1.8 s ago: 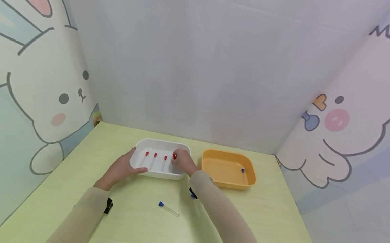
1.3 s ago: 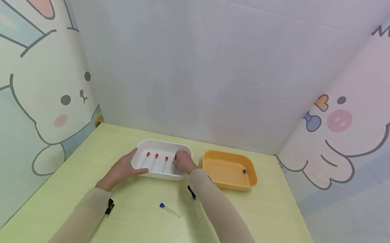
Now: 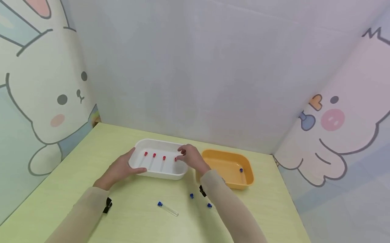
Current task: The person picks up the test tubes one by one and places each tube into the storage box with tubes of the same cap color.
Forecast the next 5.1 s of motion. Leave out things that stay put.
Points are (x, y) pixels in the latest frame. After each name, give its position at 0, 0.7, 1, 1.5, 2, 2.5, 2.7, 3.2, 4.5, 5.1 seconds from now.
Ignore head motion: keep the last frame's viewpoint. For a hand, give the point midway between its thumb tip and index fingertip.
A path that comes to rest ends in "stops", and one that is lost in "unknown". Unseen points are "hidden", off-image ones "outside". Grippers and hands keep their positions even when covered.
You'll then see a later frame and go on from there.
left hand: (139, 160) (140, 158) (142, 155) (148, 157) (151, 164) (158, 173) (161, 177) (163, 189) (164, 207) (165, 205)
right hand: (176, 157) (189, 154) (197, 154) (214, 158) (222, 161) (229, 163) (230, 164) (238, 166) (254, 174) (254, 174)

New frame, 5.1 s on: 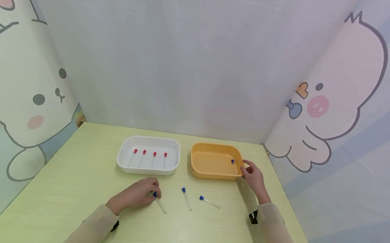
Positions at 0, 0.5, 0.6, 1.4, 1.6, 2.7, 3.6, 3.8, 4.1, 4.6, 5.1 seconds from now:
blue-capped test tube: (160, 203) (160, 203) (160, 203) (159, 202) (162, 203) (189, 186) (202, 165) (206, 162) (212, 162) (219, 160) (225, 162)
left hand: (156, 201) (157, 200) (157, 198) (162, 204) (164, 206) (192, 188) (206, 167) (211, 164) (216, 163) (223, 161) (230, 163)

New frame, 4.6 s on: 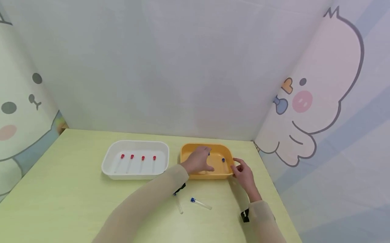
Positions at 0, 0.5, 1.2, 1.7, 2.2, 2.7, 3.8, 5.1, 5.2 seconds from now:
left hand: (213, 161) (220, 162) (218, 166) (218, 166) (217, 164) (213, 164) (194, 167) (180, 191) (180, 193)

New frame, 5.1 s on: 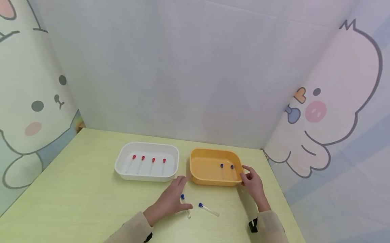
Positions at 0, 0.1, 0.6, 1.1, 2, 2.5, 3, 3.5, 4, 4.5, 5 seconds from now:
blue-capped test tube: (186, 206) (186, 206) (186, 205) (184, 207) (187, 206) (196, 196) (202, 183) (207, 168) (212, 166) stops
left hand: (190, 194) (189, 196) (190, 205) (189, 213) (191, 210) (201, 200) (207, 185) (212, 170) (217, 166) (217, 168) (215, 170)

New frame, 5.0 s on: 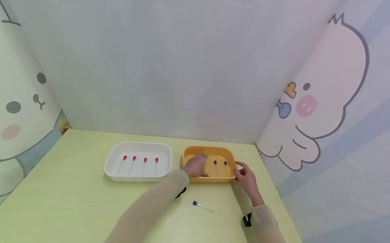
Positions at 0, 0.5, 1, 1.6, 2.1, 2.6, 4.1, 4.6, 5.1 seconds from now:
left hand: (209, 168) (210, 168) (210, 168) (210, 168) (210, 167) (210, 168) (210, 168) (213, 167) (215, 173)

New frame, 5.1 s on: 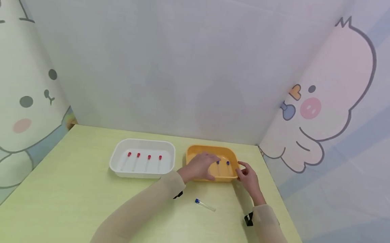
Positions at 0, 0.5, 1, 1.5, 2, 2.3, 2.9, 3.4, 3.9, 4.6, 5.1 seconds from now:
blue-capped test tube: (205, 205) (205, 205) (205, 205) (205, 205) (206, 205) (207, 206) (212, 199) (212, 183) (208, 175) (205, 169) (203, 164)
left hand: (218, 172) (219, 186) (216, 198) (209, 206) (201, 209) (200, 209) (210, 202) (212, 186) (208, 179) (206, 172) (207, 164)

